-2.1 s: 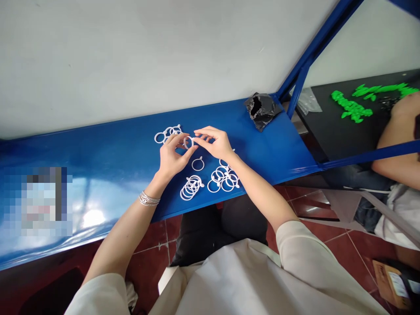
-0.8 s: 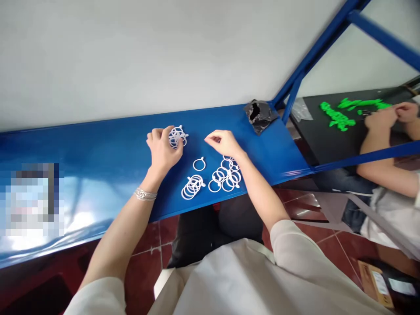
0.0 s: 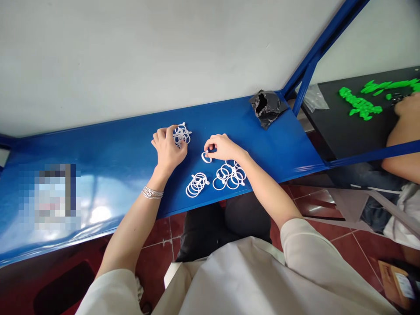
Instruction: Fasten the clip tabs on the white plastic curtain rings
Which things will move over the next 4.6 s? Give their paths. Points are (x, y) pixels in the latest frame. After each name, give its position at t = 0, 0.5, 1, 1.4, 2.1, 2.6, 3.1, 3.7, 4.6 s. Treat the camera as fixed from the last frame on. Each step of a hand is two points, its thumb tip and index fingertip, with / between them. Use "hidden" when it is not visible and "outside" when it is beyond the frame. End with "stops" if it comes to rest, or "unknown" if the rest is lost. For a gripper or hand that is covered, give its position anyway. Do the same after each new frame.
white plastic curtain ring: (207, 157) (207, 147) (206, 146) (207, 147) (203, 146) (205, 144) (205, 142) (201, 139) (196, 142)
left hand: (181, 142)/(176, 127) (202, 146)/(199, 143) (204, 146)/(202, 144) (206, 148)/(203, 145) (208, 149)/(198, 148) (203, 142)/(196, 144) (203, 141)/(201, 141) (207, 147)/(201, 137) (203, 146)/(196, 136)
right hand: (205, 153)/(206, 153) (204, 143)/(199, 142) (205, 143)/(197, 145) (207, 146)/(199, 147) (203, 146)/(199, 150) (205, 140)/(198, 135) (200, 138)/(199, 139) (194, 139)/(200, 138) (198, 138)/(203, 138)

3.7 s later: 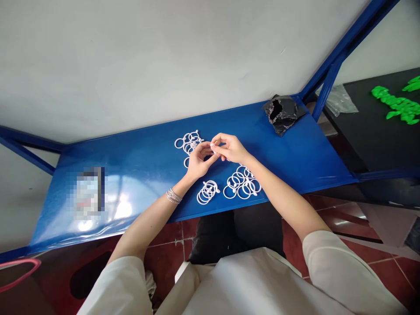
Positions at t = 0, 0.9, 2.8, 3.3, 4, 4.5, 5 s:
white plastic curtain ring: (214, 148) (209, 150) (204, 156) (204, 156) hidden hidden hidden
white plastic curtain ring: hidden hidden hidden hidden (215, 173) (219, 164) (222, 153)
right hand: (207, 148)/(213, 146) (211, 146)/(216, 146) (213, 151)/(216, 154) (208, 167)/(210, 161) (211, 176)/(213, 177) (218, 172)/(217, 169) (217, 149)/(219, 147)

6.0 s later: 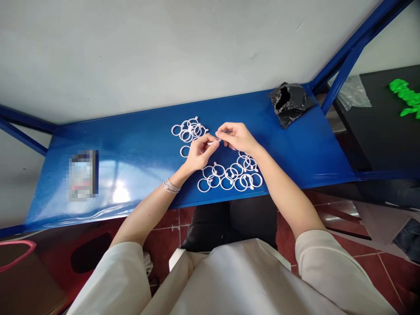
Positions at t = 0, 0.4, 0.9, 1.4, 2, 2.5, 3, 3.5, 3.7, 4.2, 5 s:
white plastic curtain ring: (213, 143) (212, 144) (212, 140) (213, 136) (214, 138) (210, 137) (194, 133) hidden hidden hidden hidden
white plastic curtain ring: hidden hidden hidden hidden hidden hidden (245, 151) (224, 138) (223, 137) (220, 143) (215, 143)
left hand: (219, 142)/(216, 147) (216, 138)/(211, 149) (211, 131)/(205, 147) (214, 137)/(213, 139) (221, 143)/(214, 134) (215, 140)/(208, 133) (198, 133)/(192, 125) (201, 135)/(195, 122) (209, 138)/(207, 126) (225, 148)/(222, 146) (218, 139)/(210, 151)
right hand: (211, 135)/(217, 136) (207, 148)/(217, 145) (207, 142)/(214, 145) (211, 133)/(212, 134) (212, 134)/(210, 134) (213, 133)/(211, 131) (237, 150)/(242, 148) (223, 134)/(224, 133) (225, 135)/(219, 134) (222, 139)/(219, 141) (211, 145)/(223, 146)

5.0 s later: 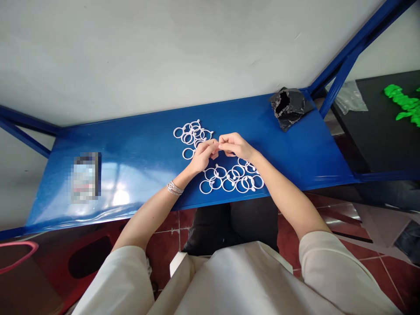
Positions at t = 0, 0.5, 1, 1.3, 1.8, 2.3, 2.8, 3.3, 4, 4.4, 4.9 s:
white plastic curtain ring: (217, 145) (216, 141) (217, 139) (218, 140) (217, 145) (204, 136) hidden hidden hidden hidden hidden
white plastic curtain ring: hidden hidden hidden hidden hidden (221, 172) (221, 171) (224, 147) (224, 148) (218, 144) (218, 142)
left hand: (220, 141)/(212, 154) (215, 136)/(212, 150) (216, 139)/(217, 145) (225, 145)/(217, 137) (222, 148)/(219, 150) (209, 141)/(208, 131) (206, 140)/(206, 127) (221, 145)/(216, 150) (223, 148)/(216, 152) (221, 145)/(213, 149) (222, 144)/(220, 146)
right hand: (213, 147)/(225, 149) (215, 137)/(220, 143) (214, 138)/(217, 137) (216, 135)/(218, 137) (215, 138)/(220, 139) (213, 150)/(216, 144) (217, 168)/(218, 166) (220, 144)/(218, 142) (216, 141)/(226, 148) (214, 131)/(222, 144) (214, 139)/(227, 144)

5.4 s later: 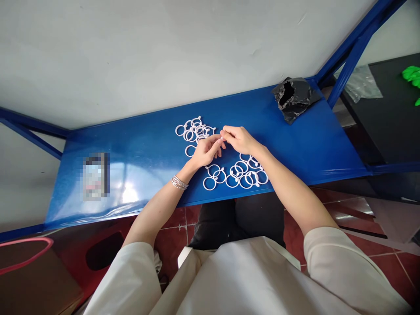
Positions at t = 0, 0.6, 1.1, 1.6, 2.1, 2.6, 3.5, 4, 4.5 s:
white plastic curtain ring: (220, 138) (215, 136) (201, 132) hidden hidden hidden hidden hidden hidden
white plastic curtain ring: (245, 157) (245, 157) (242, 149) (228, 145) (223, 143) (222, 144) (221, 138) (223, 140) (206, 133)
left hand: (223, 139)/(225, 145) (221, 138)/(220, 131) (208, 131)/(201, 121) (223, 149)/(226, 146) (226, 145)/(223, 146) (230, 144)/(218, 153) (222, 139)/(222, 141) (228, 143)/(225, 146) (213, 134)/(207, 120)
right hand: (216, 130)/(228, 142) (216, 130)/(231, 140) (235, 149)/(242, 148) (223, 142)/(226, 142) (219, 130)/(225, 138) (216, 131)/(224, 148) (218, 132)/(221, 138) (217, 130)/(223, 142) (220, 132)/(222, 131)

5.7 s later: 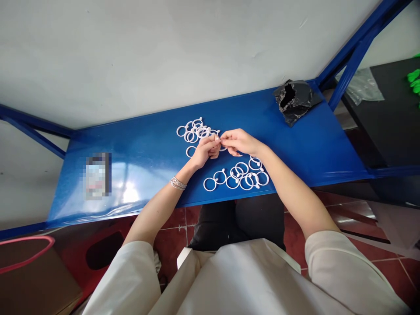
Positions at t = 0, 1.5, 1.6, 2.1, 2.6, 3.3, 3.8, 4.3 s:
white plastic curtain ring: (220, 177) (220, 177) (220, 177) (220, 177) (220, 177) (220, 177) (219, 160) (223, 137)
left hand: (223, 139)/(215, 146) (216, 135)/(215, 140) (217, 137)/(215, 143) (219, 137)/(214, 149) (218, 136)/(215, 143) (205, 125)/(201, 132) (206, 126)/(201, 128) (221, 136)/(219, 139)
right hand: (215, 142)/(223, 144) (210, 149)/(217, 145) (211, 144)/(221, 147) (212, 137)/(220, 147) (212, 145)/(217, 141) (220, 145)/(223, 144) (218, 159)/(221, 161) (214, 143)/(220, 138)

